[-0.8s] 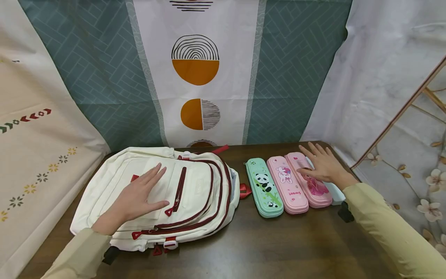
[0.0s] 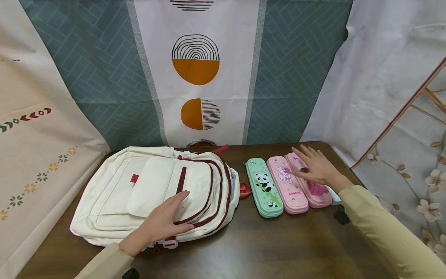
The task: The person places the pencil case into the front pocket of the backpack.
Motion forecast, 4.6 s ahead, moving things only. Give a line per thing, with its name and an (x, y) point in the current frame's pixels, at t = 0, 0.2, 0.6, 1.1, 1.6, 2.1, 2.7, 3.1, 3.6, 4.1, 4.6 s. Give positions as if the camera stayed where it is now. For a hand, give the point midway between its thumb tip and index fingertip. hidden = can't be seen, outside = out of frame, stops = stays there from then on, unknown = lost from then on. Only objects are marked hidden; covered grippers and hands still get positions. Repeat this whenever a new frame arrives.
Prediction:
left hand: (189, 209) (188, 211) (188, 212) (189, 214) (188, 210) (180, 200) (152, 185) (140, 183) (135, 184) stops

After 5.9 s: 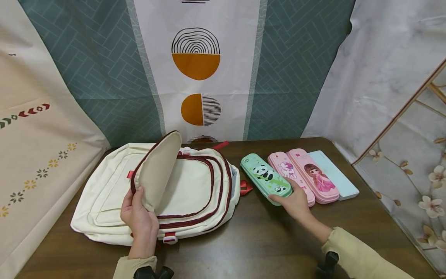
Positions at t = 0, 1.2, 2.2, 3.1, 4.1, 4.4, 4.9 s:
green panda pencil case: (266, 178) (255, 161) (218, 174) (190, 192) (171, 198) stops
right hand: (275, 186) (266, 167) (231, 177) (207, 186) (179, 195) (176, 195) (174, 195)

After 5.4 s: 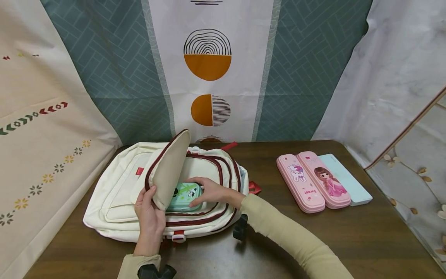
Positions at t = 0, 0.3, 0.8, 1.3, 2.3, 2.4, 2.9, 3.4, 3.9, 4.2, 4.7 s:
right hand: (184, 193) (188, 192) (190, 194) (183, 196) (182, 196) (183, 195) (201, 185) (225, 178) (241, 177) (251, 175) (268, 174)

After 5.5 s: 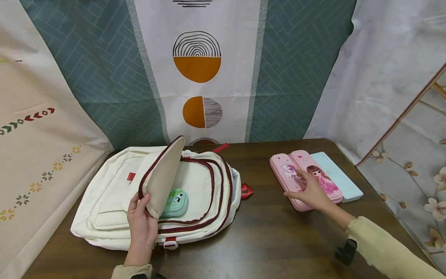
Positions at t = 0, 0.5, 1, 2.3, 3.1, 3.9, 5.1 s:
pink unicorn pencil case: (291, 181) (292, 181) (293, 181) (286, 183) (285, 182) (269, 168) (226, 167)
left hand: (144, 191) (138, 188) (136, 188) (135, 192) (137, 195) stops
right hand: (289, 181) (295, 188) (299, 191) (294, 195) (296, 193) (280, 177) (241, 171)

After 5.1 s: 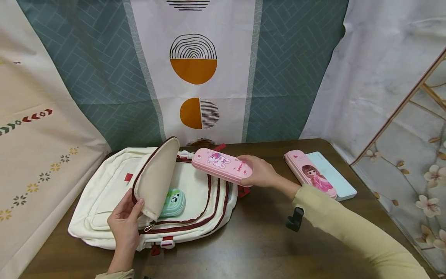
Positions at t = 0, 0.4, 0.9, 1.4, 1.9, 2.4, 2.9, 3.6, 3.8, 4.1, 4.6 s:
pink unicorn pencil case: (222, 166) (207, 170) (194, 175) (190, 176) (185, 176) (189, 177) (190, 179) (184, 177) stops
right hand: (237, 170) (223, 174) (210, 177) (204, 177) (198, 178) (203, 175) (205, 178) (194, 176) (190, 177) (186, 177) (181, 178)

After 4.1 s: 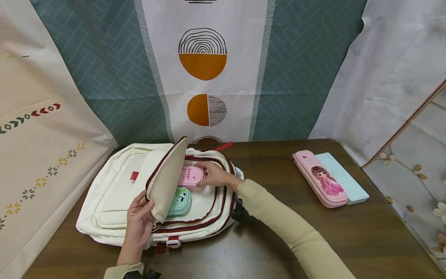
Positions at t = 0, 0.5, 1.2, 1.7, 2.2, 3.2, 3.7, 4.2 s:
right hand: (193, 175) (187, 176) (188, 176) (186, 177) (186, 176) (222, 159) (254, 156) (290, 159)

